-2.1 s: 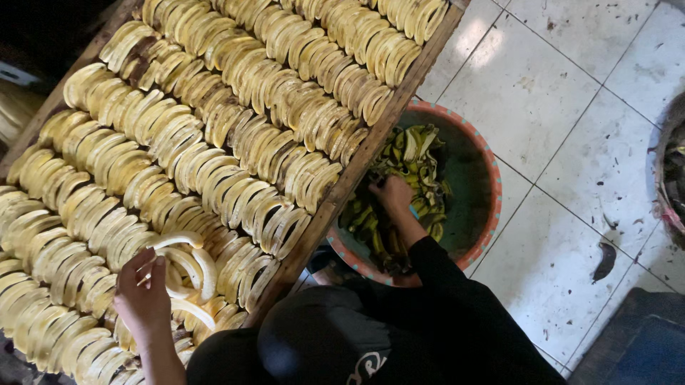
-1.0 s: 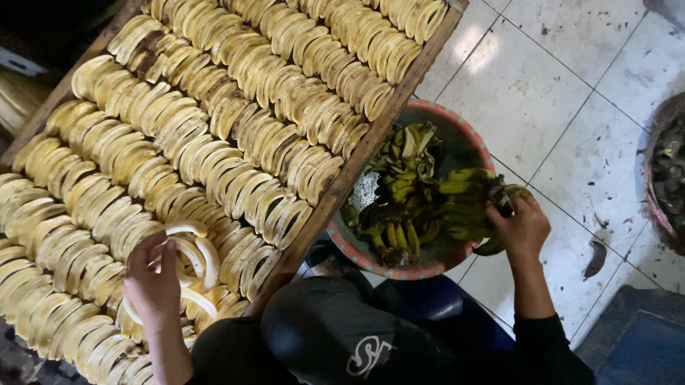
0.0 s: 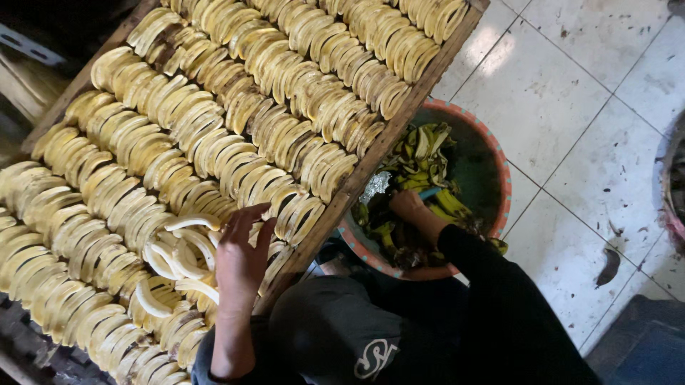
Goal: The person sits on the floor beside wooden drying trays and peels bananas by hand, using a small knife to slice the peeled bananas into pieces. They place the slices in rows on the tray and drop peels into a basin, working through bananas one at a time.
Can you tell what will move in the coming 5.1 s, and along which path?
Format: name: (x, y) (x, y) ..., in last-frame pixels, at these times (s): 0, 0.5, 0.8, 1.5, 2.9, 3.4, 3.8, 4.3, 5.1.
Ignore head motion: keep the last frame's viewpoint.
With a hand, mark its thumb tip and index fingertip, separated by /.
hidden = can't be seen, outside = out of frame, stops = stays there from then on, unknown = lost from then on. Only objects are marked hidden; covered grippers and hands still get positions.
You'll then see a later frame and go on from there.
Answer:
small knife with teal handle: (428, 194) (482, 186) (446, 206) (438, 186) (450, 175) (429, 188) (449, 177) (430, 203) (456, 191)
small banana: hidden (435, 183) (404, 209) (408, 178) (409, 166) (402, 168) (343, 168) (278, 216) (167, 297)
left hand: (272, 220)/(266, 207) (334, 219)/(331, 204) (399, 219)/(394, 188) (403, 173)/(404, 168) (415, 167)/(410, 166) (379, 155)/(395, 152) (330, 156)/(339, 148) (186, 237)/(133, 229) (402, 225)/(399, 197)
right hand: (392, 205)/(397, 205) (448, 193)/(452, 187) (414, 204)/(411, 203) (450, 175)/(437, 170) (421, 163)/(422, 153) (424, 158)/(420, 163) (451, 145)/(444, 151) (388, 193)/(392, 191) (424, 207)/(433, 201)

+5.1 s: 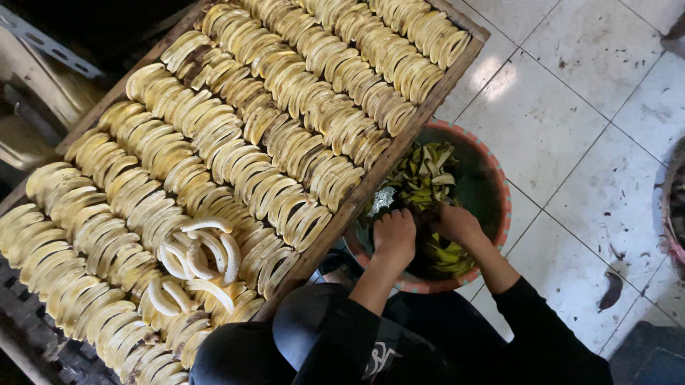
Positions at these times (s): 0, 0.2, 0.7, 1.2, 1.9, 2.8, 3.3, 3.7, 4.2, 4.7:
small knife with teal handle: (458, 207) (466, 202) hidden hidden hidden (418, 181) (433, 172) (465, 184) hidden hidden
bunch of green bananas: (447, 251) (457, 241) (447, 237) stops
small banana: hidden hidden (443, 182) (432, 186) (374, 158) (383, 164) (392, 163) (380, 167) (210, 213) (221, 243)
left hand: (405, 239)/(403, 212) (432, 241)/(429, 193) (429, 193)/(426, 169) (421, 196)/(423, 175) (373, 165)/(361, 149) (383, 166)/(388, 162) (417, 169)/(394, 158) (384, 155)/(375, 138) (195, 227)/(211, 202) (226, 193)/(231, 179)
right hand: (427, 223)/(436, 218) (458, 220)/(470, 213) (459, 199)/(467, 175) (446, 182)/(451, 176) (448, 141)/(442, 132) (402, 170)/(404, 166) (416, 167)/(412, 168) (466, 154)/(461, 149) (388, 223)/(394, 219) (380, 223)/(389, 220)

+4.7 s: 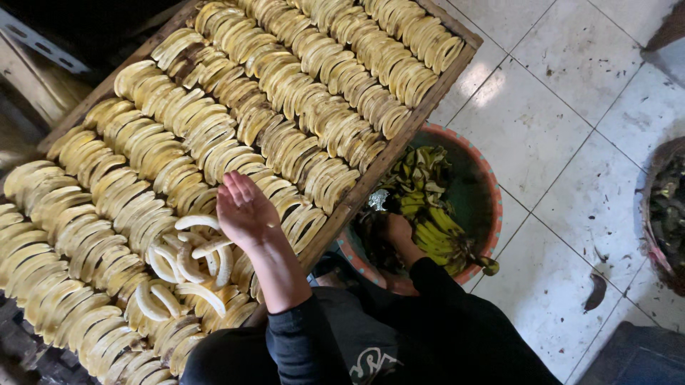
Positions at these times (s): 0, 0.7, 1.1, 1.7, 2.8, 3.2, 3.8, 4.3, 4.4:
small knife with teal handle: hidden (439, 208) hidden hidden hidden hidden (432, 188) (425, 194) (436, 197)
small banana: hidden (416, 196) (407, 198) (414, 193) (407, 184) (398, 180) (403, 167) (393, 170) (379, 175)
left hand: (218, 194)/(223, 180) (413, 183)/(396, 183) (390, 181)/(400, 183) (397, 181)/(409, 181) (406, 177)/(410, 173) (396, 175)/(384, 176) (393, 160)/(392, 162) (380, 154)/(385, 162) (370, 162)/(378, 160)
right hand: (373, 225)/(382, 222) (421, 202)/(421, 191) (423, 207)/(428, 192) (432, 189)/(432, 184) (459, 149)/(465, 148) (433, 139)/(438, 132) (419, 163)/(414, 165) (418, 165)/(414, 167) (434, 166)/(430, 170)

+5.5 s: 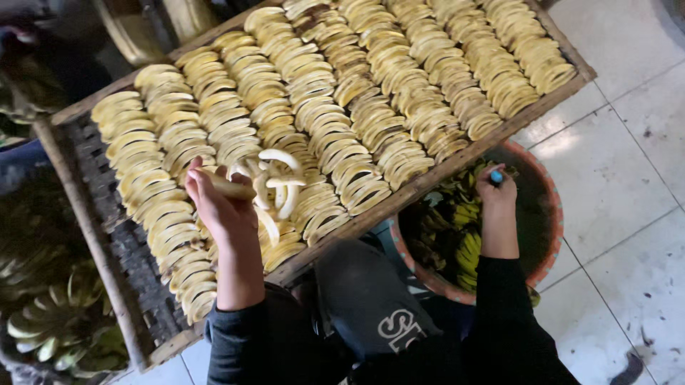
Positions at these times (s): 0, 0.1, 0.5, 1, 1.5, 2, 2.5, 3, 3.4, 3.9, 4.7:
small knife with teal handle: (497, 178) (475, 168) (269, 212) (198, 302) (199, 278) (188, 256) (211, 222) (171, 289) (173, 293) (213, 286) (217, 265)
small banana: (225, 186) (196, 204) (167, 261) (190, 271) (187, 271) (212, 256) (215, 251) (178, 289) (171, 317) (167, 302) hidden
left hand: (190, 172)/(195, 162) (154, 195)/(164, 185) (123, 262)/(128, 245) (147, 263)/(157, 257) (152, 262)/(158, 259) (185, 241)/(187, 239) (187, 237)/(199, 217) (175, 259)/(190, 248) (145, 312)/(147, 301) (136, 297)/(137, 296) (132, 273)/(133, 271)
right hand: (501, 154)/(504, 152) (486, 135)/(481, 132) (272, 230)/(256, 204) (215, 302)/(182, 284) (207, 281)/(171, 265) (193, 261)/(165, 250) (197, 228)/(175, 213) (178, 287)/(152, 295) (184, 307)/(174, 292) (217, 305)/(222, 290) (201, 282)/(202, 277)

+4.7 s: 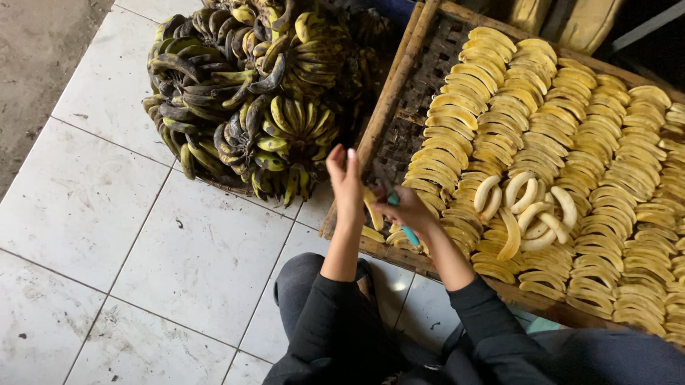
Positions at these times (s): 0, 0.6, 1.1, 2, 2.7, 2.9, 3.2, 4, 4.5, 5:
small knife with teal handle: (397, 209) (400, 207) (484, 187) (410, 217) (412, 198) (413, 190) hidden hidden (418, 168) (397, 185)
small banana: (493, 201) (493, 201) (463, 194) (393, 178) (397, 184) (401, 186) (407, 191) (407, 170) (387, 185) hidden
left hand: (353, 153)/(343, 148) (348, 153)/(346, 147) (395, 155)/(400, 152) (365, 152)/(380, 147) (374, 154)/(388, 151) (380, 156)/(395, 155) (389, 162)/(408, 155) (406, 164)/(410, 149) (383, 166)/(395, 162) (360, 165)/(341, 155)
right hand: (374, 207)/(374, 203) (388, 209)/(390, 206) (466, 184)/(486, 189) (413, 225)/(412, 197) (411, 201)/(408, 175) (413, 194)/(410, 168) (417, 183)/(416, 163) (456, 163)/(458, 132) (410, 175)/(402, 156) (388, 198)/(386, 194)

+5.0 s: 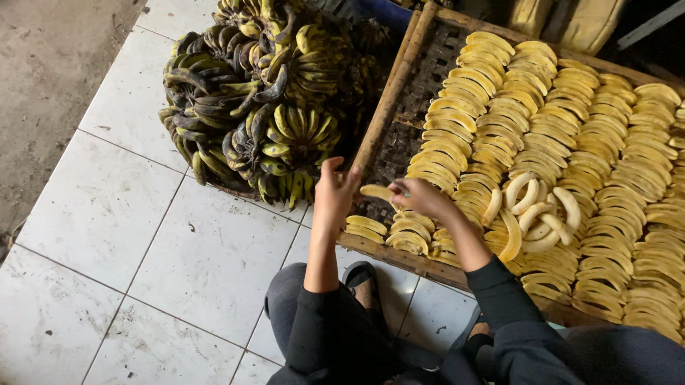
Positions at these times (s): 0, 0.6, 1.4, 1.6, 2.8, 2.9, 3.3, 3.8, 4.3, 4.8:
small knife with teal handle: (400, 188) (391, 197) hidden hidden (443, 208) (455, 229) (447, 230) (434, 208) (428, 203) (429, 192)
small banana: (493, 206) (493, 206) (493, 206) (493, 206) (429, 176) (428, 176) (420, 175) stops
left hand: (360, 169)/(342, 159) (367, 158)/(367, 151) (361, 149)/(353, 144) (368, 151)/(363, 145) (406, 154)/(413, 142) (406, 152)/(413, 142) (394, 154)/(406, 150) (390, 153)/(404, 148) (389, 154)/(400, 151) (393, 154)/(408, 149)
right hand: (391, 201)/(390, 198) (379, 207)/(384, 199) (379, 198)/(381, 196) (388, 197)/(394, 189) (447, 210)/(440, 197) (462, 197)/(449, 193) (440, 217)/(434, 203) (438, 216)/(439, 190) (433, 208)/(430, 182) (428, 192)/(425, 165)

